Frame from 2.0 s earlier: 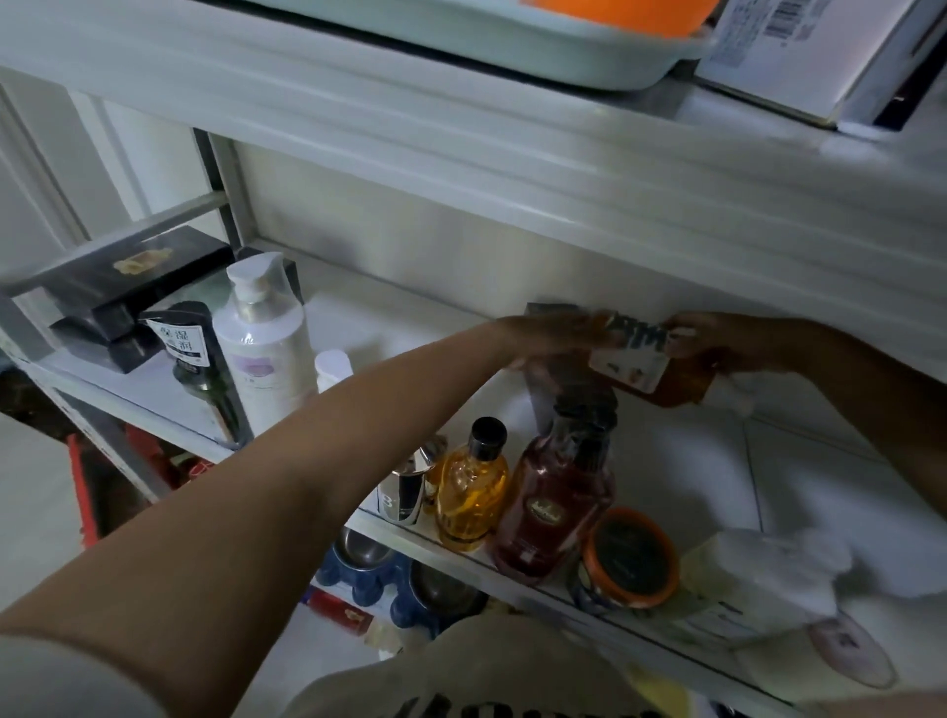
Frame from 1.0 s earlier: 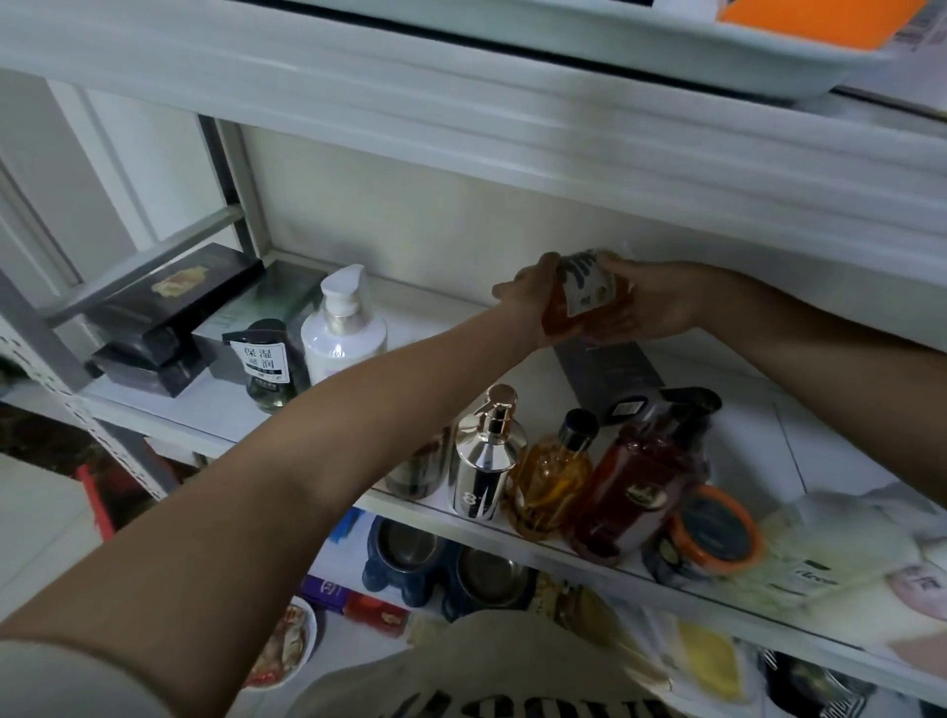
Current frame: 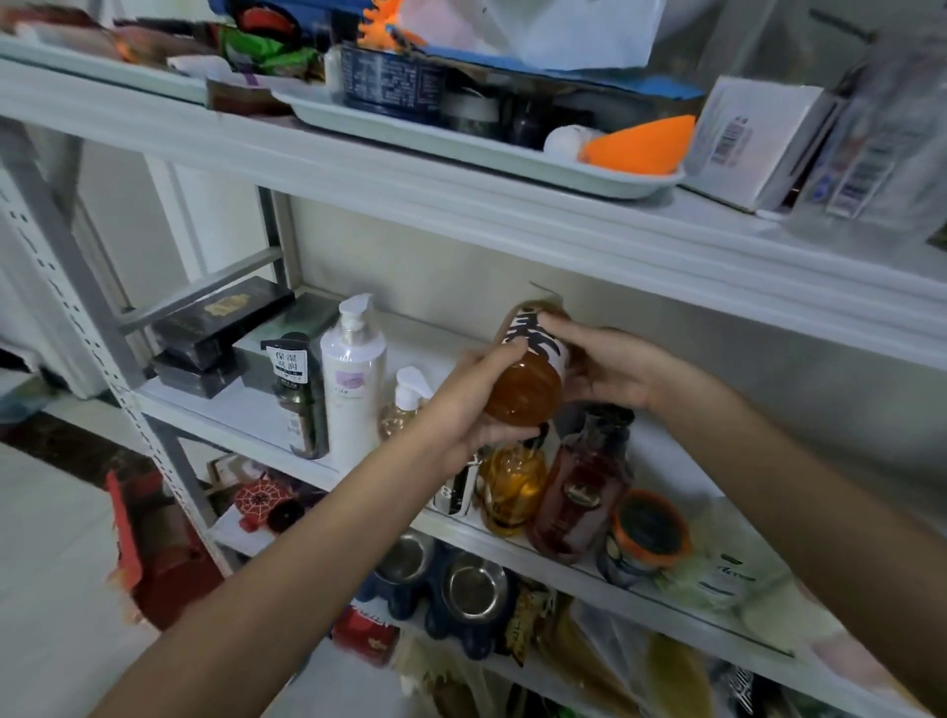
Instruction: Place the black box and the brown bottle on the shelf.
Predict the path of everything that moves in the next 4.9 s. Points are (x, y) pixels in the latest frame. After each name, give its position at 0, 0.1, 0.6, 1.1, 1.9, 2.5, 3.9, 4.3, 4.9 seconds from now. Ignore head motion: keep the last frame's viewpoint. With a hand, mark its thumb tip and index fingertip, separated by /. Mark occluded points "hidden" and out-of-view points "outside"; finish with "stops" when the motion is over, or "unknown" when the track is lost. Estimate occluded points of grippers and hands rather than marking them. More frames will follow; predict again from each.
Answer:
amber pump bottle with patterned white label: (530, 363) (526, 359) (501, 384) (425, 446) (38, 373) (183, 359) (257, 383) (265, 383) (265, 385)
left hand: (530, 343)/(515, 357) (526, 340)/(511, 357) (502, 378)/(486, 375) (452, 467)/(418, 414) (96, 430)/(134, 381) (201, 408)/(221, 348) (254, 427)/(282, 380) (259, 431)/(287, 385) (257, 432)/(287, 388)
right hand: (533, 321)/(526, 347) (526, 313)/(523, 343) (500, 335)/(495, 372) (422, 418)/(427, 412) (77, 395)/(139, 378) (197, 432)/(224, 400) (232, 451)/(270, 422) (234, 455)/(282, 429) (235, 451)/(277, 429)

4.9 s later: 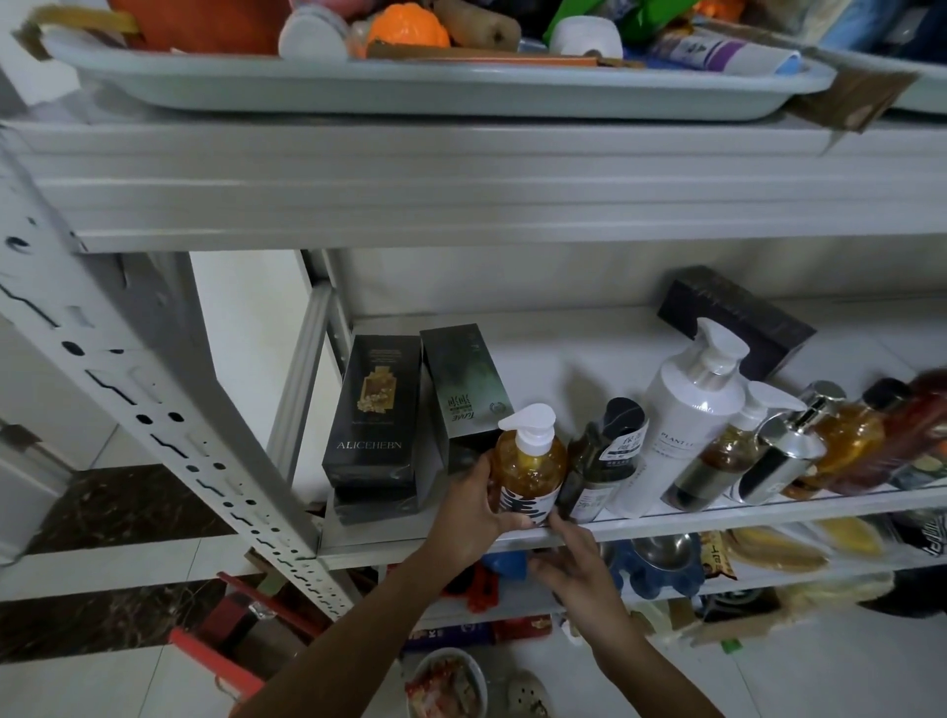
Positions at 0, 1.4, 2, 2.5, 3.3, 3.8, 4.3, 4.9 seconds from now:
black box with gold emblem: (376, 407) (385, 407) (381, 429) (386, 428) (445, 482) (412, 473) (444, 471) (455, 470)
left hand: (536, 524)/(508, 457) (362, 441)/(361, 456) (365, 483)/(359, 482) (373, 503)/(365, 474) (417, 560)/(399, 494) (394, 547)/(376, 490) (428, 534)/(406, 481) (431, 527)/(413, 473)
right hand: (532, 559)/(542, 509) (371, 449)/(411, 453) (384, 490)/(399, 476) (386, 508)/(399, 472) (436, 555)/(444, 510) (422, 534)/(429, 484) (468, 520)/(472, 481) (491, 545)/(489, 501)

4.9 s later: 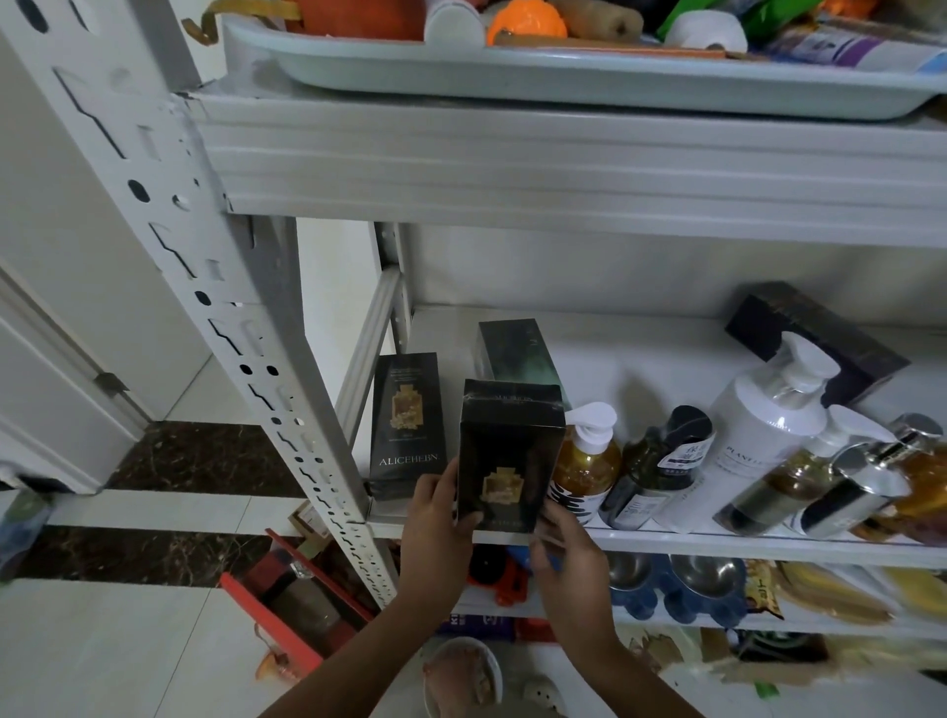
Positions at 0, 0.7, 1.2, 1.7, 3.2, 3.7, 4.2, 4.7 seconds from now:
black box with gold emblem: (407, 419) (407, 419) (407, 419) (407, 419) (395, 442) (385, 469) (392, 487) (396, 511)
left hand: (476, 511)/(464, 456) (472, 499)/(458, 492) (466, 500)/(457, 488) (458, 506)/(457, 491) (438, 572)/(446, 522) (393, 535)/(399, 514) (387, 563)/(391, 562) (399, 587)/(389, 545)
right hand: (533, 536)/(535, 493) (522, 553)/(531, 493) (525, 552)/(531, 496) (523, 555)/(529, 501) (458, 525)/(441, 530) (455, 519)/(437, 533) (436, 568)/(431, 557) (452, 600)/(452, 552)

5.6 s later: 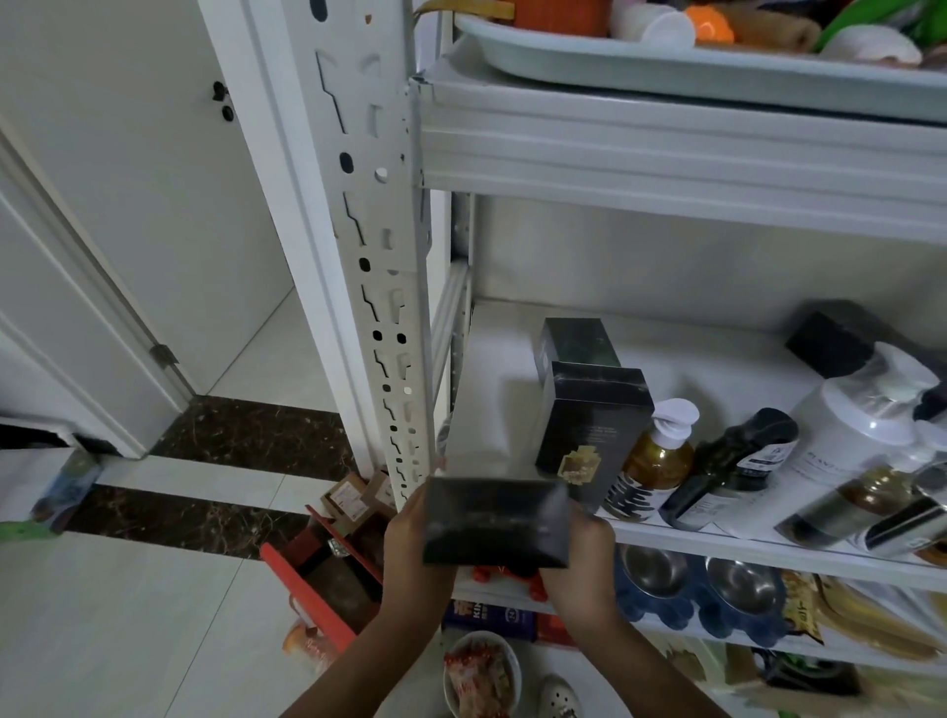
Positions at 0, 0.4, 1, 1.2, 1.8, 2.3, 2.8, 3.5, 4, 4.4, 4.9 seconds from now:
black box with gold emblem: (476, 472) (468, 468) (496, 438) (497, 437) (496, 430) (496, 430) (498, 429) (517, 431) stops
dark green box: (579, 343) (579, 343) (579, 343) (579, 343) (579, 343) (579, 343) (579, 343) (579, 343) (579, 343) (588, 353) (579, 315)

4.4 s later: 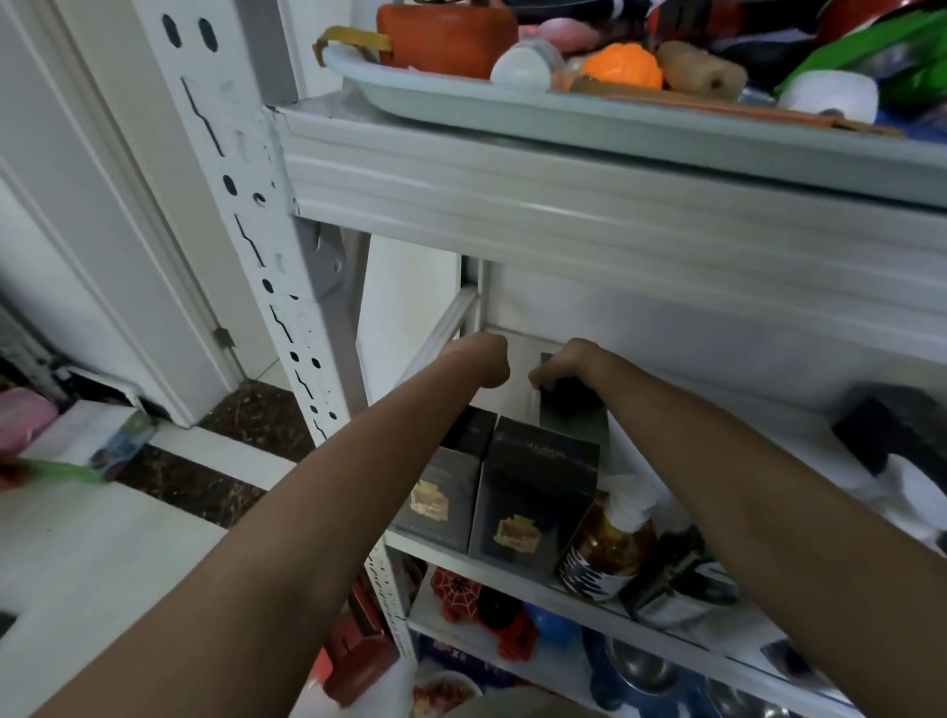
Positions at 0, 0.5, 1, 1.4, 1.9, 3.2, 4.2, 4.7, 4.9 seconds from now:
dark green box: (571, 403) (561, 361) (546, 370) (545, 374) (503, 377) (494, 388) (456, 372) stops
left hand: (487, 362)/(491, 342) (526, 357)/(530, 320) (519, 371)/(515, 291) (534, 363)/(523, 331) (503, 339)/(485, 349) (465, 359)/(472, 334) unknown
right hand: (528, 387)/(557, 378) (532, 314)/(575, 293) (548, 365)/(558, 311) (570, 368)/(555, 331) (532, 373)/(517, 351) (500, 385)/(511, 364) unknown

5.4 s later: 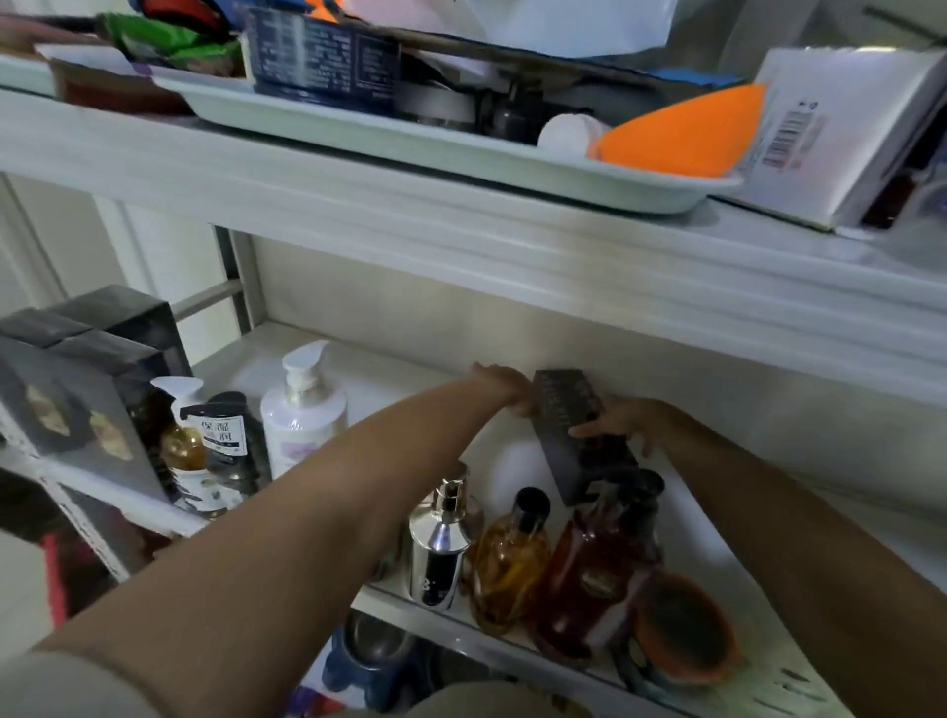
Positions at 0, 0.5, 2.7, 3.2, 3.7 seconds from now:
tall dark purple box: (582, 434) (567, 429) (402, 371) (304, 367) (233, 344)
left hand: (535, 414)/(512, 389) (533, 417)/(516, 411) unknown
right hand: (560, 435)/(591, 401) (572, 448)/(593, 412) (399, 362)/(419, 328) (280, 347)/(308, 315) (198, 342)/(225, 320)

